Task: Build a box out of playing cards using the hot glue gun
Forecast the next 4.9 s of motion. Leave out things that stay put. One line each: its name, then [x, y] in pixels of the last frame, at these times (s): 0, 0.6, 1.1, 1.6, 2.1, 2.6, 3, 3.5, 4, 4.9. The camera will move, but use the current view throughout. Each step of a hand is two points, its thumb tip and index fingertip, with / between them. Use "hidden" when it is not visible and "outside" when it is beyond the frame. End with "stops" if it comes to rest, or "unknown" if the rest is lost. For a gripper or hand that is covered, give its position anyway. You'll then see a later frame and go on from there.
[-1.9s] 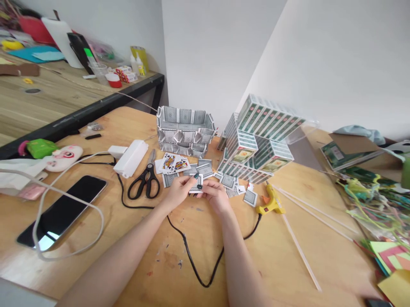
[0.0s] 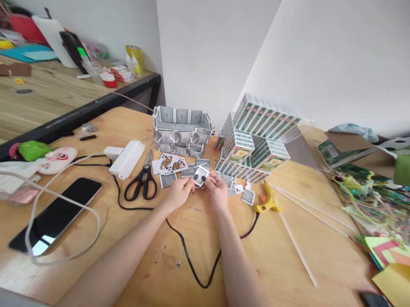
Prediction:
folded playing-card square: [201, 177] [199, 181] [199, 182] [195, 185] [194, 186] [199, 181] [199, 179] [196, 185] stops
left hand: [195, 178]/[192, 193] [198, 180]/[191, 195] [199, 181]/[192, 194] [191, 176]/[189, 186] [190, 176]/[185, 188] [195, 180]/[190, 190] [196, 179]/[190, 193] [191, 178]/[186, 188] [196, 189]/[195, 171] [196, 194]/[196, 174]
right hand: [204, 178]/[206, 174] [203, 180]/[203, 180] [203, 180]/[203, 179] [198, 182]/[200, 181] [197, 183]/[198, 183] [203, 179]/[203, 179] [203, 178]/[203, 177] [198, 181]/[199, 183] [204, 177]/[203, 179] [205, 179]/[200, 180]

